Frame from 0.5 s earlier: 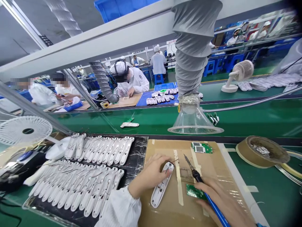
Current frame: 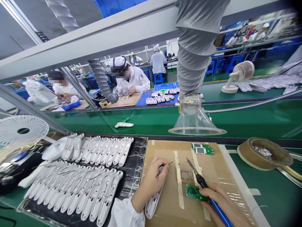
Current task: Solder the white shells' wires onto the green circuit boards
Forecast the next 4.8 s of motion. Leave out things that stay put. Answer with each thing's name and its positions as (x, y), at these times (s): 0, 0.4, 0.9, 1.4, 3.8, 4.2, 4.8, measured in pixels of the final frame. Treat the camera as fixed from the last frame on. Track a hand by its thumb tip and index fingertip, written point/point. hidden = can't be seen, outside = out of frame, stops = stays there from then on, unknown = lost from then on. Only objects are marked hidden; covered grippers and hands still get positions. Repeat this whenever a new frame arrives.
blue soldering iron: (210, 199) (203, 179) (196, 179) (204, 183) hidden (228, 199) (226, 198)
white plastic shell: (154, 201) (155, 205) (159, 199) (159, 205) (159, 196) (159, 196) (158, 194)
green circuit board: (197, 193) (189, 175) (188, 177) (190, 177) stops
left hand: (168, 165)/(168, 171) (165, 168)/(166, 176) (166, 170)/(166, 177) (169, 171)/(170, 179) (175, 169)/(174, 174) stops
right hand: (205, 201)/(196, 185) (195, 178)/(186, 170) (196, 183)/(189, 177) (194, 178)/(186, 173) unknown

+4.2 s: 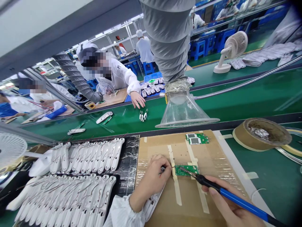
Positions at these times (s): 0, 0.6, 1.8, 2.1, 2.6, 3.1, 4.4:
white plastic shell: (153, 201) (151, 199) (155, 204) (156, 201) (160, 207) (159, 207) (156, 210)
left hand: (169, 167)/(168, 173) (168, 167)/(168, 172) (169, 167)/(169, 173) (166, 183)/(167, 173) (173, 180)/(170, 177) (171, 172)/(170, 177) (169, 173)/(170, 179)
right hand: (210, 185)/(203, 179) (209, 185)/(202, 177) (212, 186)/(205, 179) (213, 188)/(207, 179) (215, 186)/(210, 177) (214, 188)/(207, 180) (215, 189)/(210, 183)

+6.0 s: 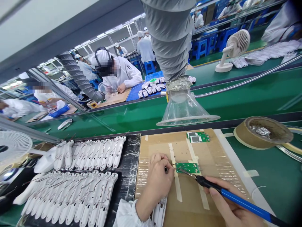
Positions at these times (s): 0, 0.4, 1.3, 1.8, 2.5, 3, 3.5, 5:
blue soldering iron: hidden hidden (221, 189) (224, 189) (220, 189) (222, 189) (226, 192) (207, 204)
white plastic shell: (160, 208) (161, 207) (160, 204) (159, 204) (161, 204) (162, 204) (165, 205) (186, 200)
left hand: (169, 169)/(170, 174) (169, 169)/(171, 174) (170, 166)/(170, 172) (169, 166)/(170, 172) (168, 166)/(170, 171) (169, 166)/(171, 170) (170, 167)/(171, 171) (183, 196)/(192, 200)

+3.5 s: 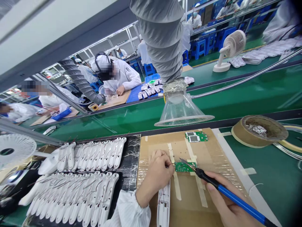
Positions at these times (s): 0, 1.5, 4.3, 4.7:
blue soldering iron: (222, 189) (204, 201) hidden (198, 188)
white plastic shell: (164, 203) (171, 210) (194, 195) (190, 199)
left hand: (169, 166)/(170, 170) (181, 194)/(190, 198) (178, 173)/(182, 180) (177, 171)/(184, 179)
right hand: (209, 182)/(203, 174) (192, 196)/(189, 191) unknown

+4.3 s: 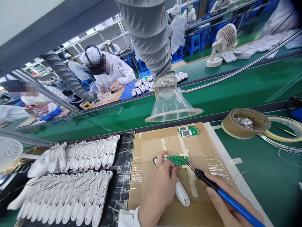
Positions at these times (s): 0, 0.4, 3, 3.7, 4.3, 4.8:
blue soldering iron: hidden (188, 180) (229, 171) (205, 172) (190, 173) (202, 179)
white plastic shell: (178, 188) (172, 192) (177, 188) (109, 123) stops
green circuit board: (177, 161) (173, 160) (108, 116) stops
white plastic shell: (113, 151) (113, 151) (113, 151) (113, 151) (123, 145) (154, 176)
green circuit board: (189, 132) (189, 132) (189, 132) (181, 147) (173, 163) (176, 163)
left hand: (170, 167)/(174, 174) (169, 166)/(175, 173) (170, 168)/(174, 171) (132, 136)/(131, 131) (120, 150)/(122, 151) (149, 165)/(147, 160)

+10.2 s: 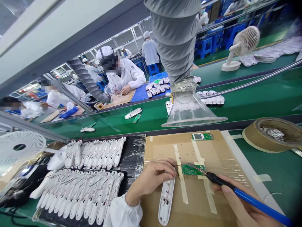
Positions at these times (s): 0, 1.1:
blue soldering iron: (237, 192) (230, 195)
white plastic shell: (167, 198) (169, 210)
left hand: (178, 178)/(178, 180) (173, 169)/(177, 173)
right hand: (224, 185)/(218, 179) (217, 189)/(211, 181)

